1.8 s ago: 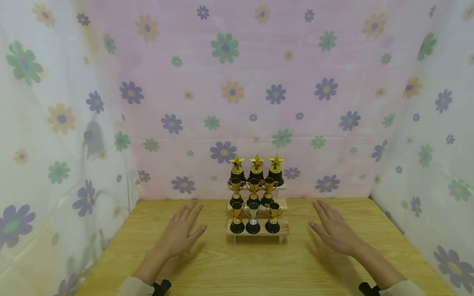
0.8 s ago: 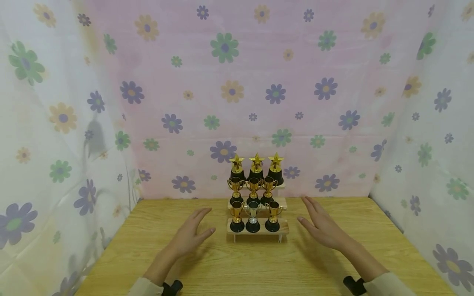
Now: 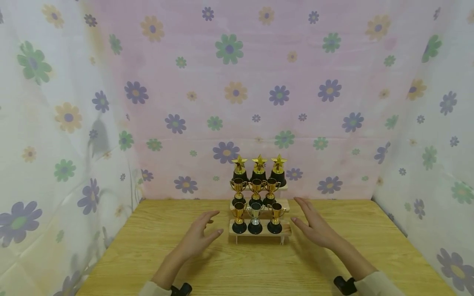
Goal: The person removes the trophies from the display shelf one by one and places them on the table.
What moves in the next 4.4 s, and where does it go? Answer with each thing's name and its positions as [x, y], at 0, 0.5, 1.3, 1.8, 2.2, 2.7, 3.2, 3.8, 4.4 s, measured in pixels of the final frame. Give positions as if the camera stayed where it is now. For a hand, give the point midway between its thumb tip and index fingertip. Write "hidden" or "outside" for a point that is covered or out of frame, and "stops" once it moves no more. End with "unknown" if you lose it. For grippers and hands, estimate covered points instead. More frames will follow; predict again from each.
left hand: [217, 220] [221, 221] [228, 221] [230, 222] [229, 221] [231, 221] [235, 221] stops
right hand: [288, 206] [282, 205] [278, 202] stops

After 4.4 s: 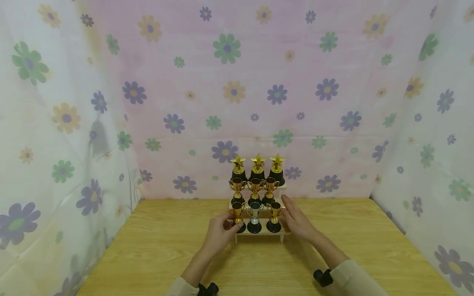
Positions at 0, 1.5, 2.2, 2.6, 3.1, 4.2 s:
small gold cup trophy: [238, 219] [225, 217] [218, 223] [216, 226] stops
left hand: [238, 221] [225, 222] [218, 227] [215, 230] stops

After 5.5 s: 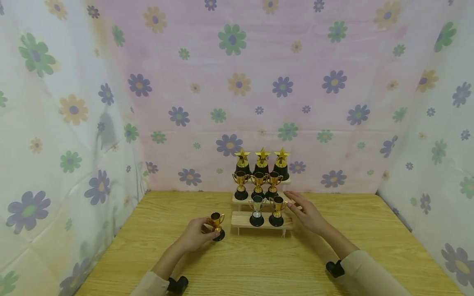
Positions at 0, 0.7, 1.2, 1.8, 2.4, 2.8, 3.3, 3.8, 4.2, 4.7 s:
left hand: [214, 229] [195, 224] [202, 223] [221, 219] [239, 216] [246, 213] [253, 214] stops

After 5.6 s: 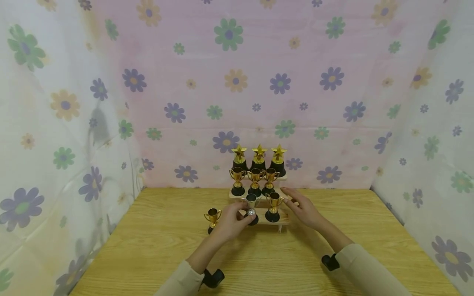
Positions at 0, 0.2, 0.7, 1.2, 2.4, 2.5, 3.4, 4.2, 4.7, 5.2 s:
small silver cup trophy: [252, 210] [248, 209] [239, 213] [235, 216] [208, 229] [207, 229] [199, 229] stops
left hand: [250, 213] [247, 213] [238, 217] [233, 221] [208, 233] [206, 232] [197, 232] [196, 233] [191, 231] [186, 219]

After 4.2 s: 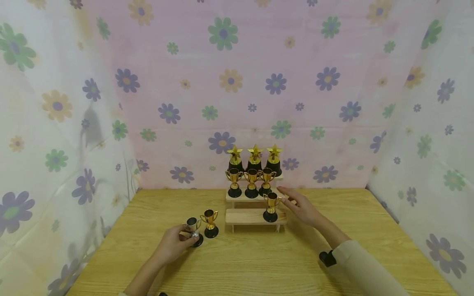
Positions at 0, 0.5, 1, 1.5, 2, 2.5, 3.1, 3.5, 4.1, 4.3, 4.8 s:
left hand: [192, 235] [187, 232] [181, 221] [197, 219] [218, 222] [238, 223] [254, 219] [262, 215] [265, 209] stops

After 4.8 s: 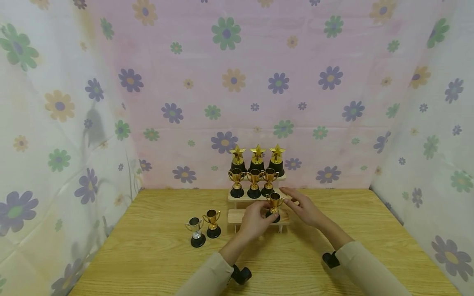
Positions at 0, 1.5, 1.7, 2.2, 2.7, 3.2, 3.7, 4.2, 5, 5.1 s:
small gold cup trophy: [274, 208] [266, 209] [262, 210] [247, 215] [231, 222] [221, 228] [219, 232] [218, 236] stops
left hand: [271, 210] [264, 211] [260, 212] [245, 219] [228, 226] [219, 232] [217, 236] [216, 240] [212, 243] [210, 244]

